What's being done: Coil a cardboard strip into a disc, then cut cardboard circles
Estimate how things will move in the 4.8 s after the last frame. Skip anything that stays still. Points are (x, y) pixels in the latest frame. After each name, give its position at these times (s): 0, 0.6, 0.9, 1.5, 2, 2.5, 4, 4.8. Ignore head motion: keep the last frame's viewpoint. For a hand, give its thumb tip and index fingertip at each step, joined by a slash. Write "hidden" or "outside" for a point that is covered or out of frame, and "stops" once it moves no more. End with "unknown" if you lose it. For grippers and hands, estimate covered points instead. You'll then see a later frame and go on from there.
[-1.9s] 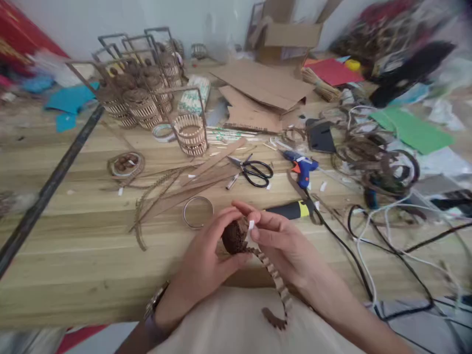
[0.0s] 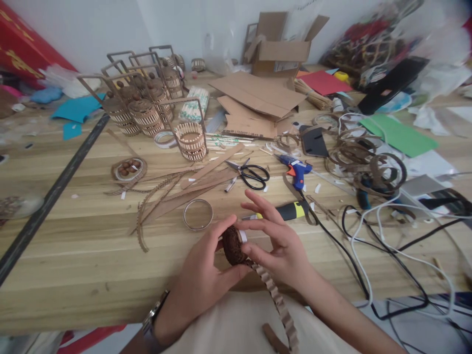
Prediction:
coiled corrugated cardboard disc: (234, 245) (230, 237) (229, 232) (230, 232) (230, 233) (229, 232) (232, 237) (230, 237)
small white piece of tape: (243, 236) (238, 229) (235, 222) (236, 219) (235, 219) (234, 219) (286, 202) (337, 194)
left hand: (246, 261)/(235, 219) (234, 246)/(233, 215) (230, 238)/(232, 212) (234, 236)/(233, 211) (235, 236)/(233, 213) (230, 235)/(229, 211) (230, 240)/(230, 212) (229, 244)/(230, 213)
right hand: (238, 247)/(232, 227) (250, 222)/(247, 229) (246, 227)/(238, 233) (244, 228)/(239, 234) (248, 227)/(238, 234) (247, 226)/(239, 233) (294, 207)/(292, 212) (346, 197)/(335, 195)

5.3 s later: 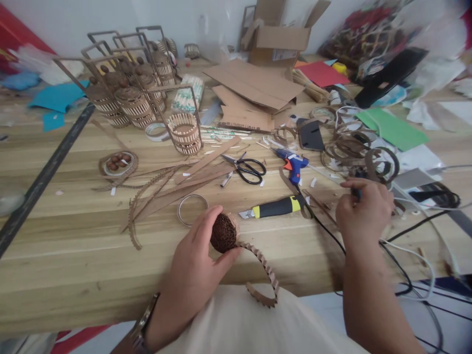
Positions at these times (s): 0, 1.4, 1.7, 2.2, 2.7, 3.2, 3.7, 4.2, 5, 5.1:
coiled corrugated cardboard disc: (224, 232) (240, 245) (243, 243) (228, 226) (226, 228) (228, 230) (229, 228) (190, 242) (190, 260) (199, 258)
thin roll of double-sided tape: (193, 209) (193, 209) (193, 209) (193, 209) (193, 209) (193, 209) (193, 209) (193, 209) (208, 219) (213, 215)
left hand: (226, 242)/(224, 209) (236, 248)/(242, 225) (229, 247)/(243, 228) (230, 230)/(223, 201) (228, 235)/(236, 212) (230, 234)/(228, 203) (228, 236)/(242, 220) (200, 243)/(202, 232) (194, 282)/(208, 245) (204, 280)/(217, 242)
right hand: (349, 192)/(339, 192) (244, 239)/(255, 232) (245, 242)/(253, 249) (238, 232)/(246, 244) (238, 234)/(231, 233) (238, 235)/(231, 234) (236, 238)/(235, 218) (234, 216)/(229, 218) (223, 211)/(219, 218) (229, 208)/(223, 212)

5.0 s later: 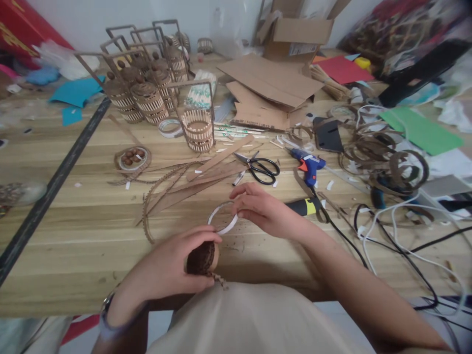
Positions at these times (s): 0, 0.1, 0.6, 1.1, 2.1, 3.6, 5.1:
coiled corrugated cardboard disc: (203, 258) (212, 257) (234, 252) (237, 243) (246, 249) (230, 234) (241, 238)
thin roll of double-sided tape: (223, 218) (228, 215) (242, 205) (232, 199) (233, 206) (224, 209) (226, 213)
left hand: (207, 280)/(221, 243) (217, 278)/(230, 242) (242, 265)/(248, 227) (242, 254)/(243, 218) (257, 262)/(258, 226) (241, 242)/(235, 215) (255, 254)/(244, 210)
right hand: (237, 211)/(233, 217) (244, 208)/(238, 212) (259, 216)/(256, 218) (270, 213)/(262, 215) (257, 209)/(254, 213) (262, 263)/(290, 202) (277, 235)/(273, 236)

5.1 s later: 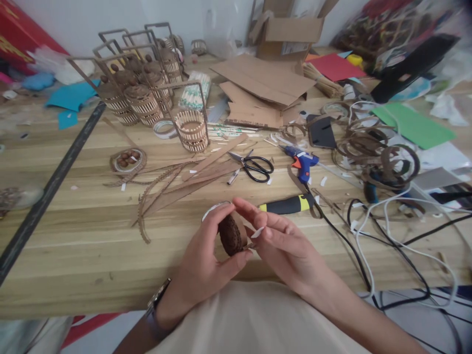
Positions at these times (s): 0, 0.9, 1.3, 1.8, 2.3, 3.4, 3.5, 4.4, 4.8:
thin roll of double-sided tape: (215, 209) (226, 208) stops
small white piece of tape: (257, 232) (249, 240) (248, 243) (246, 240) (243, 235) stops
left hand: (247, 249)/(235, 206) (244, 245)/(239, 208) (242, 245)/(240, 209) (239, 246)/(240, 212) (238, 246)/(236, 213) (234, 247)/(242, 227) (233, 245)/(241, 225) (232, 240)/(239, 222) (234, 240)/(240, 221)
right hand: (262, 228)/(260, 231) (250, 235)/(257, 245) (249, 235)/(258, 246) (246, 233)/(251, 240) (242, 233)/(247, 237) (243, 239)/(246, 234) (242, 242)/(246, 235) (248, 234)/(241, 240) (248, 233)/(242, 241)

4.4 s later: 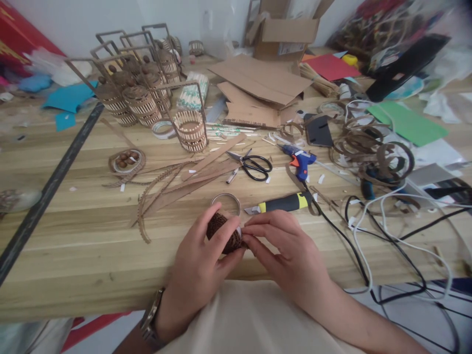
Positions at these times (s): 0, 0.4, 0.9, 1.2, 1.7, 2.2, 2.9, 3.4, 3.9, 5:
coiled corrugated cardboard disc: (224, 233) (225, 233) (227, 234) (228, 235) (227, 234) (229, 234) (234, 239) (233, 240) (232, 239) (238, 240)
small white piece of tape: (239, 232) (240, 233) (240, 233) (242, 234) (242, 233) (243, 232) (259, 217) hidden hidden hidden
left hand: (232, 237)/(238, 220) (234, 238)/(240, 219) (234, 238)/(240, 220) (236, 239)/(242, 220) (238, 238)/(241, 218) (238, 238)/(241, 218) (236, 241)/(234, 213) (231, 243)/(235, 213) (231, 243)/(236, 213) (240, 245)/(241, 214)
right hand: (247, 231)/(241, 237) (247, 230)/(242, 238) (248, 230)/(241, 239) (250, 231)/(243, 239) (249, 230)/(242, 239) (251, 229)/(243, 239) (267, 217)/(263, 225) unknown

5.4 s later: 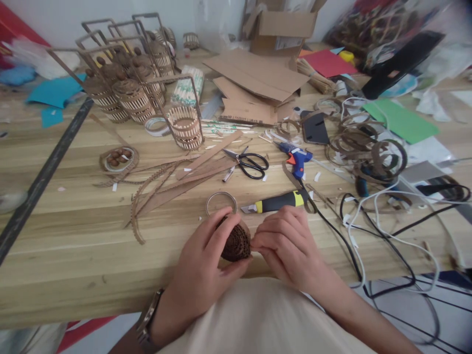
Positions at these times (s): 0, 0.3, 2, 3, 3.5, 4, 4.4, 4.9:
coiled corrugated cardboard disc: (236, 242) (235, 244) (185, 197) (222, 246) (222, 237) (220, 241) (220, 242) (220, 245)
long flat cardboard strip: hidden hidden hidden (257, 206) (289, 211) (288, 215) (290, 217) (297, 220)
left hand: (239, 247)/(242, 218) (244, 254)/(245, 219) (195, 196)/(192, 191) (232, 251)/(248, 242) (224, 245)/(243, 228) (232, 241)/(247, 235) (240, 244)/(247, 234) (234, 247)/(240, 225)
right hand: (264, 233)/(256, 248) (249, 233)/(267, 237) (210, 230)/(194, 224) (256, 228)/(240, 218) (264, 231)/(252, 230) (246, 238)/(233, 233) (246, 240)/(231, 236) (245, 248)/(235, 233)

